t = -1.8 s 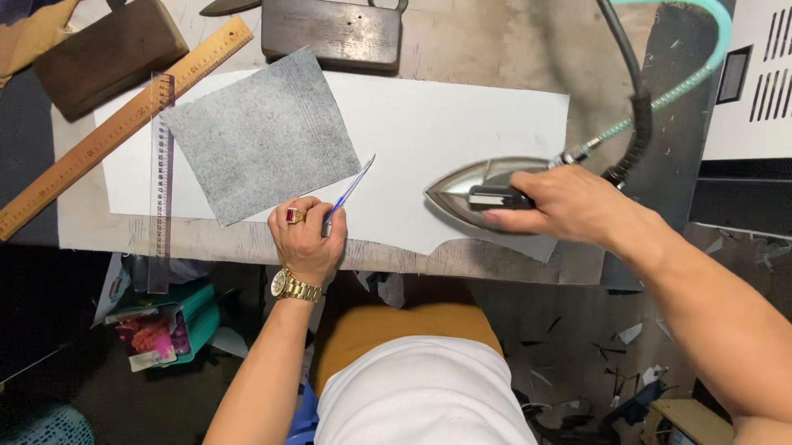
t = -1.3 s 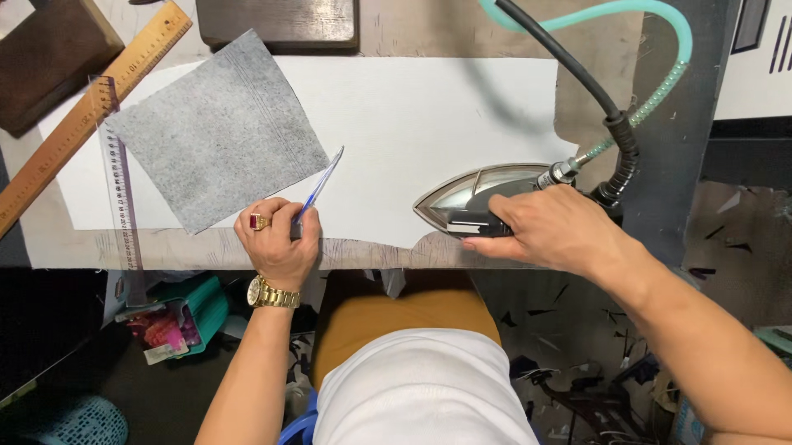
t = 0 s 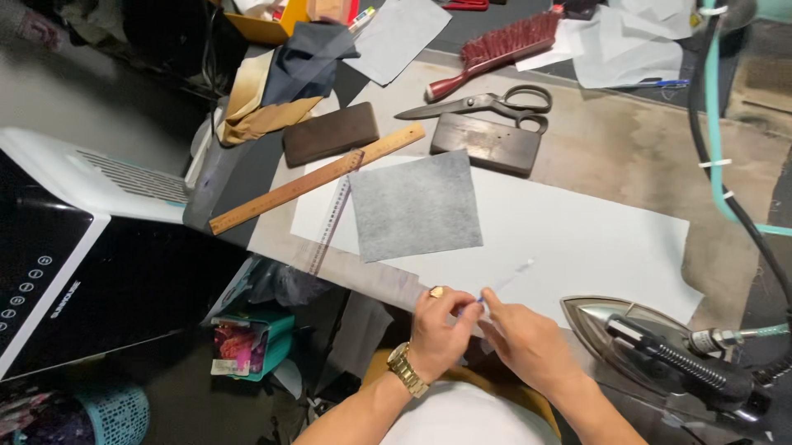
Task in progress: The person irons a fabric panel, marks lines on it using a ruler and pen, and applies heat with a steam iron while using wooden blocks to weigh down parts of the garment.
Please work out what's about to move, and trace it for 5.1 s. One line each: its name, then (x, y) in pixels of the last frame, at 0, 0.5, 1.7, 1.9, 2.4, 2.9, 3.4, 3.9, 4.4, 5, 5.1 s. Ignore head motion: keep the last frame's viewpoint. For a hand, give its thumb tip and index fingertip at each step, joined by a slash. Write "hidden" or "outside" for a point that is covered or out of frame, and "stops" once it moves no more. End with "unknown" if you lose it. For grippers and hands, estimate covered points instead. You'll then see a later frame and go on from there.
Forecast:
blue ballpoint pen: (501, 283) (417, 237) (428, 263) (428, 260) (428, 260) (427, 259) (428, 260) (426, 261) (427, 259) (444, 219) (442, 206)
clear plastic ruler: (334, 216) (333, 222) (387, 224) (388, 223) (386, 221) (387, 220) (387, 220) (388, 225) stops
gray fabric panel: (416, 206) (418, 208) (437, 229) stops
left hand: (474, 300)/(469, 301) (315, 271)/(301, 258) (387, 245)/(397, 201) (387, 245)/(397, 200) (387, 244)/(396, 199) (387, 243)/(396, 198) (386, 243)/(396, 199) (384, 258)/(395, 201) stops
right hand: (491, 324)/(490, 294) (398, 245)/(404, 232) (384, 270)/(412, 249) (380, 269)/(411, 248) (380, 267)/(410, 248) (379, 267)/(410, 248) (379, 266)/(409, 248) (380, 267)/(410, 248) (379, 266)/(410, 248) (433, 222)/(435, 210) (428, 206)/(431, 198)

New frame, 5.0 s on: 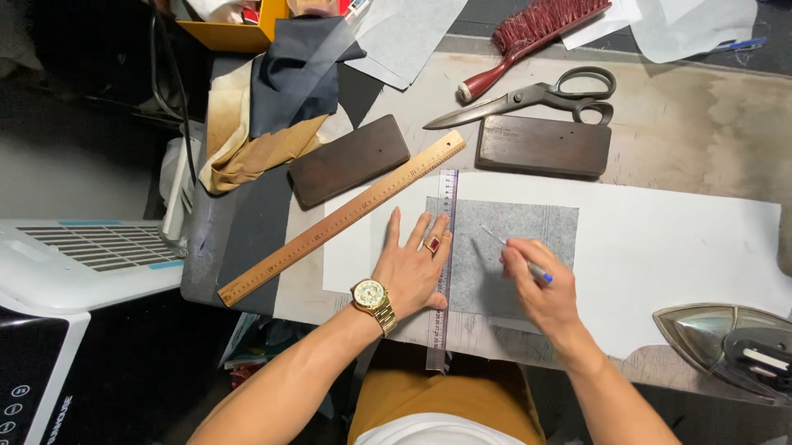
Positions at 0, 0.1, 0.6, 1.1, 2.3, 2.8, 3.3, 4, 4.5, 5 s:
blue ballpoint pen: (517, 253) (515, 239) (494, 217) (494, 282) (470, 312) stops
clear plastic ruler: (443, 269) (442, 271) (444, 267) (443, 266) (438, 255) stops
right hand: (505, 259)/(502, 242) (496, 240)/(498, 230) (477, 220)/(476, 213) (474, 281)/(468, 281) (442, 319)/(456, 299) stops

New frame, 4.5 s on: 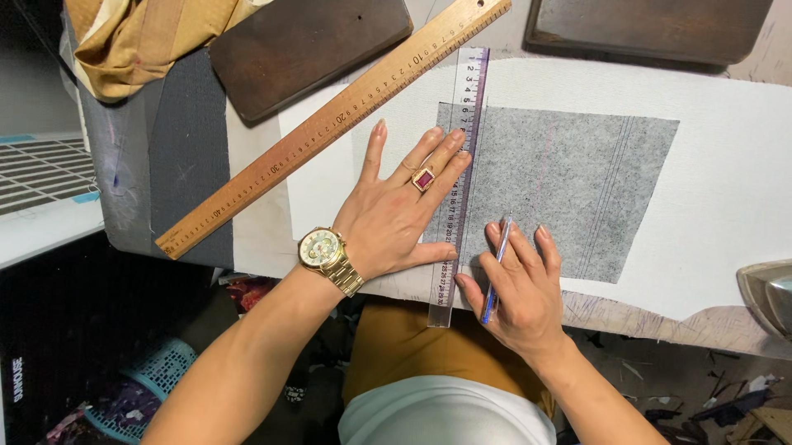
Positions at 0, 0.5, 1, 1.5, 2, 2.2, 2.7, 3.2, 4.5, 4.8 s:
blue ballpoint pen: (495, 271) (497, 271) (496, 272) (496, 272) (496, 269) (497, 269) (496, 271) (496, 271) (495, 271) (542, 218)
right hand: (462, 272)/(481, 258) (462, 272)/(480, 258) (462, 272)/(481, 259) (462, 272)/(480, 259) (465, 272)/(486, 260) (465, 272)/(486, 258) (461, 274)/(479, 254) (457, 274)/(476, 255) (458, 274)/(476, 254) (516, 216)/(526, 186)

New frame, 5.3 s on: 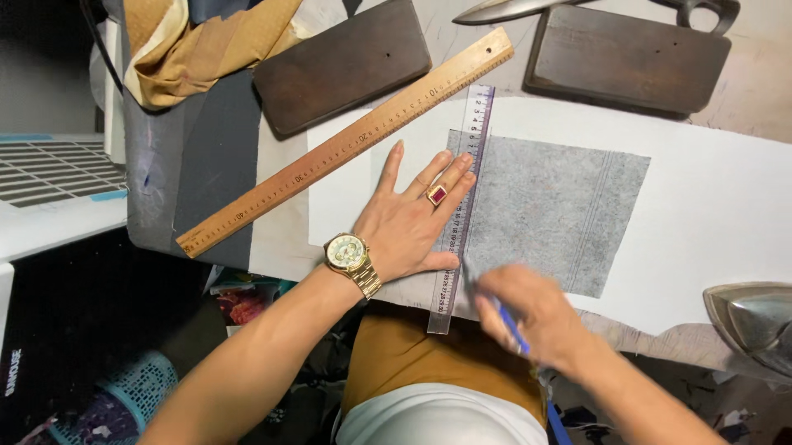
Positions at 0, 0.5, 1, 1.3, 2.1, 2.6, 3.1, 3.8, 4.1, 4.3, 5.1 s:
blue ballpoint pen: (497, 307) (521, 205) (486, 292) stops
right hand: (478, 292)/(475, 280) (497, 200)/(491, 195) (456, 290)/(474, 277) stops

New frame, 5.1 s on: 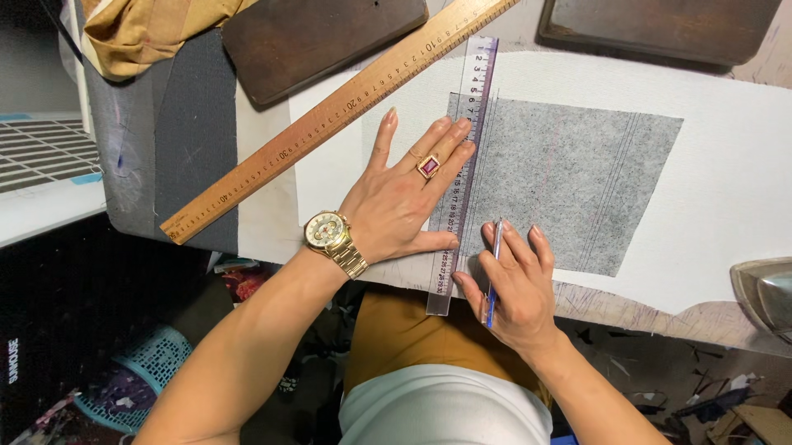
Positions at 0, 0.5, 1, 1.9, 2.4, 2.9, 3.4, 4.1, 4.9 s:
blue ballpoint pen: (494, 273) (494, 274) (502, 275) (542, 164) (492, 346) (587, 332) (600, 308) (592, 160) (567, 216)
clear plastic ruler: (459, 178) (459, 177) (459, 179) (459, 185) (457, 185) (377, 209) (381, 209) (339, 168) (308, 105)
gray fabric panel: (551, 185) (551, 185) (551, 185) (551, 185) (551, 185) (551, 185) (551, 185) (548, 190) (483, 166)
left hand: (460, 241)/(471, 145) (460, 241)/(470, 146) (461, 242)/(470, 144) (460, 245)/(470, 146) (458, 246)/(468, 147) (395, 236)/(389, 178) (425, 235)/(430, 200) (333, 208)/(309, 188) (295, 125)/(286, 103)
right hand: (458, 271)/(479, 259) (458, 271)/(479, 259) (484, 263)/(488, 255) (501, 164)/(496, 190) (468, 330)/(467, 322) (564, 305)/(567, 296) (589, 280)/(589, 280) (561, 164)/(578, 150) (545, 203)/(559, 200)

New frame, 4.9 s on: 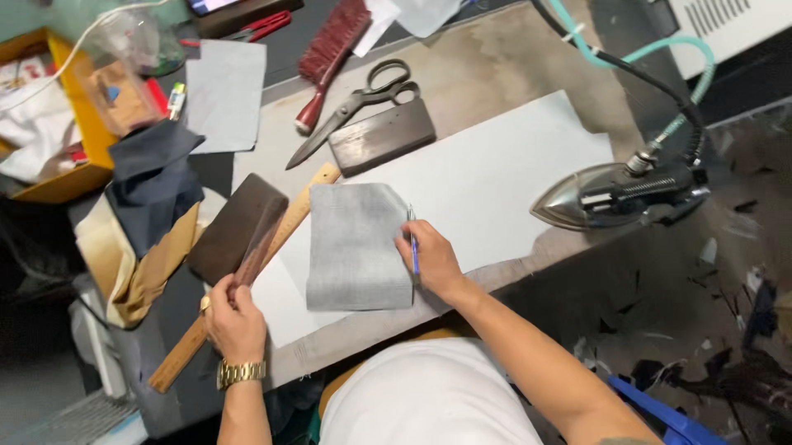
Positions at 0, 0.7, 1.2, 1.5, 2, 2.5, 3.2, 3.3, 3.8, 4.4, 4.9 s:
steam iron: (606, 198) (591, 207) (591, 226) (627, 253) (530, 203) (534, 173) (553, 173) stops
blue ballpoint pen: (413, 244) (631, 191) (635, 213) (677, 240) (575, 181) (567, 144) (377, 286) (397, 292) (393, 279) stops
clear plastic ruler: (247, 274) (307, 286) (306, 291) (304, 291) (304, 290) (306, 293) (277, 284) (259, 288) (309, 274) stops
gray fabric panel: (359, 247) (360, 251) (360, 251) (360, 251) (360, 251) (360, 251) (359, 241) (369, 260) (368, 273) stops
left hand: (245, 289)/(235, 280) (301, 305)/(291, 298) (305, 304)/(294, 297) (302, 307)/(291, 299) (301, 305)/(290, 297) (303, 304)/(294, 296) (277, 309)/(269, 302) (258, 316)/(251, 307) (310, 277)/(312, 261) stops
right hand: (398, 244)/(403, 239) (600, 221)/(631, 197) (616, 250)/(643, 215) (659, 279)/(677, 244) (546, 203)/(576, 192) (537, 174)/(574, 152) (363, 302)/(361, 284) (376, 309)/(376, 292) (380, 289)/(372, 269) (377, 271)/(379, 269) (374, 271)/(375, 270)

